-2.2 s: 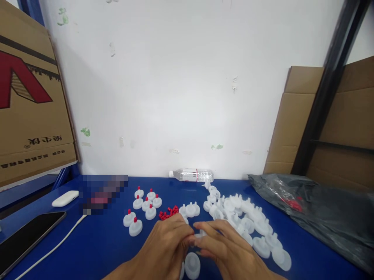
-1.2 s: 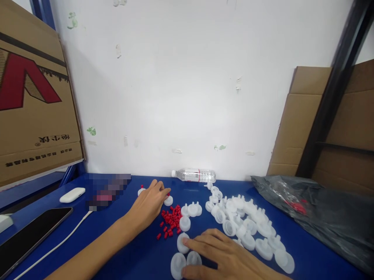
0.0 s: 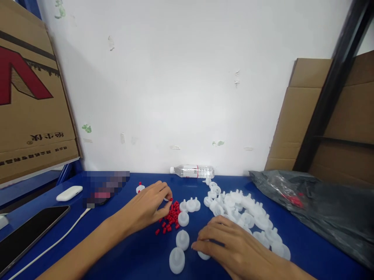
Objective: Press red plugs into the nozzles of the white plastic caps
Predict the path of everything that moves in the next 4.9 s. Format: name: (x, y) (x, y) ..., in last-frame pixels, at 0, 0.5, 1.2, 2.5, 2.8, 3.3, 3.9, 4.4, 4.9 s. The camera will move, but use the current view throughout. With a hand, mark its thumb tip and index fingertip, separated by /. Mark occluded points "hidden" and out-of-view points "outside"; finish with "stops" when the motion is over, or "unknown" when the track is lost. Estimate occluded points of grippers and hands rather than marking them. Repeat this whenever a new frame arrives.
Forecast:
white plastic nozzle cap: (204, 252) (204, 237) (206, 229) (193, 217) (151, 206) (144, 219) (145, 224) stops
white plastic nozzle cap: (177, 260) (177, 260) (177, 260) (177, 260) (177, 260) (177, 267) (179, 266) (184, 268) (206, 253)
left hand: (166, 201)/(169, 202) (176, 211)/(192, 212) (183, 221)/(200, 227) (185, 209)/(188, 216) (155, 196)/(148, 205) (146, 209)/(141, 215) (146, 216)/(143, 220) (153, 214)/(157, 217) (167, 210)/(168, 213)
right hand: (211, 244)/(192, 249) (205, 252)/(191, 230) (207, 237)/(203, 230) (204, 239)/(210, 238) outside/(183, 265) outside/(175, 274) outside/(178, 274) outside/(180, 272) (201, 264)/(196, 253)

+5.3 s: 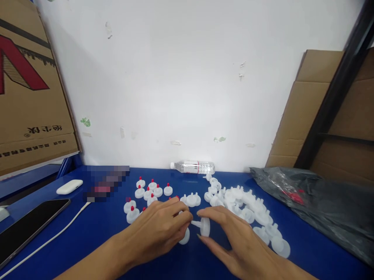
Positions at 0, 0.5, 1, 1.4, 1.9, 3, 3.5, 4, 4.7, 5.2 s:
white plastic nozzle cap: (205, 226) (206, 226) (204, 231) (158, 192) (158, 196) (161, 201) stops
white plastic nozzle cap: (184, 236) (184, 236) (184, 236) (184, 236) (183, 237) (200, 255) (204, 231) (204, 230) (206, 234) (201, 237)
small red plug: hidden (194, 223) (193, 227) (173, 205) (158, 188) hidden (161, 194) stops
left hand: (184, 222)/(188, 225) (190, 222)/(192, 229) (189, 227)/(191, 241) (167, 186)/(162, 192) (161, 189)/(157, 195) (158, 207)/(159, 211) (186, 212)/(188, 215) (195, 214)/(192, 220) (194, 225)/(192, 237) (195, 234)/(192, 251)
right hand: (208, 236)/(199, 216) (212, 236)/(208, 225) (209, 240)/(205, 235) (205, 242)/(192, 219) (194, 277)/(180, 238) (197, 274)/(192, 255) (207, 240)/(195, 232) (206, 240)/(197, 240) (207, 239)/(196, 241) (211, 246)/(198, 254)

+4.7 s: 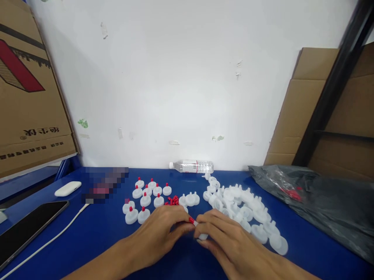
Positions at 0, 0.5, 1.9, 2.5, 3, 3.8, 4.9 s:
white plastic nozzle cap: (202, 233) (197, 236) (156, 213) (153, 212) stops
white plastic nozzle cap: (184, 209) (184, 209) (184, 209) (182, 213) (188, 226) (198, 232) (198, 234)
small red plug: (191, 220) hidden hidden hidden hidden hidden (153, 205)
left hand: (192, 224)/(190, 236) (192, 233)/(190, 250) (155, 203)/(149, 211) (158, 221)/(157, 227) (162, 216)/(159, 223) (191, 223)/(193, 226) (190, 224)/(190, 234)
right hand: (205, 237)/(194, 240) (209, 245)/(196, 253) (204, 244)/(194, 246) (193, 249)/(182, 229) (195, 249)/(183, 229) (201, 242)/(190, 243) (200, 246)/(186, 243)

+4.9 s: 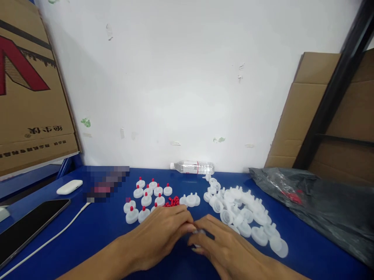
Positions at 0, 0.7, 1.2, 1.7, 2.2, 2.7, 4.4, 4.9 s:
white plastic nozzle cap: (200, 234) (157, 214) hidden hidden hidden hidden (151, 229) (151, 229)
white plastic nozzle cap: (191, 201) (191, 201) (190, 200) (198, 226) (197, 225) (201, 217) hidden (124, 195)
small red plug: hidden hidden hidden hidden hidden (188, 214) hidden (122, 188)
left hand: (192, 224)/(191, 234) (162, 210)/(157, 218) (165, 222)/(164, 221) (162, 217)/(163, 224) (179, 213)/(186, 219) (187, 214)/(192, 216) unknown
right hand: (201, 247)/(188, 244) (200, 248)/(186, 239) (192, 220)/(186, 197) (193, 235)/(184, 232) (192, 237)/(188, 213) (197, 226)/(194, 210) (196, 229)/(186, 220) (191, 222)/(190, 196)

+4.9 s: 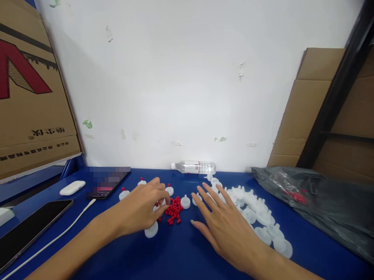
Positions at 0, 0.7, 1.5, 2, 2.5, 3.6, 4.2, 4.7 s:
white plastic nozzle cap: (196, 200) (196, 211) (195, 218) (197, 221) (198, 221) (192, 241) (173, 202) (169, 211)
left hand: (166, 202)/(165, 209) (159, 215)/(156, 221) (156, 219)/(154, 224) (172, 208)/(177, 211) (187, 215)/(193, 219) (175, 244)/(180, 253) (167, 199)/(164, 206) (160, 207)/(159, 209)
right hand: (193, 222)/(191, 196) (194, 226)/(190, 207) (193, 234)/(190, 220) (194, 234)/(197, 236) (198, 228)/(198, 230) (191, 245)/(194, 258) (208, 203)/(206, 199) (234, 180)/(238, 184)

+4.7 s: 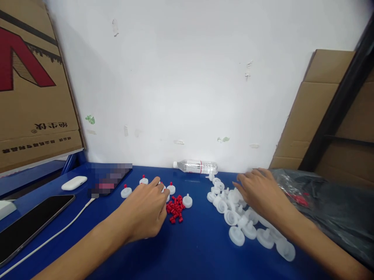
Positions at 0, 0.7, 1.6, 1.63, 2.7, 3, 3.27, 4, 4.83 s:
white plastic nozzle cap: (173, 210) (167, 222) hidden hidden hidden hidden hidden hidden (157, 222)
white plastic nozzle cap: hidden (214, 222) (204, 221) (204, 221) (205, 230) (205, 229) (206, 233) (204, 233) (158, 204)
left hand: (163, 205)/(162, 207) (163, 208)/(166, 212) (167, 258)/(174, 246) (165, 260)/(173, 249) (198, 229)/(198, 226) (198, 225)/(188, 234) (198, 226)/(189, 243) (197, 223)/(187, 243) (163, 204)/(152, 210)
right hand: (238, 180)/(242, 185) (210, 209)/(209, 212) (202, 230)/(200, 218) (201, 230)/(200, 218) (198, 241)/(197, 222) (200, 238)/(197, 221) (202, 242)/(198, 225) (197, 240)/(194, 225) (192, 220)/(185, 206)

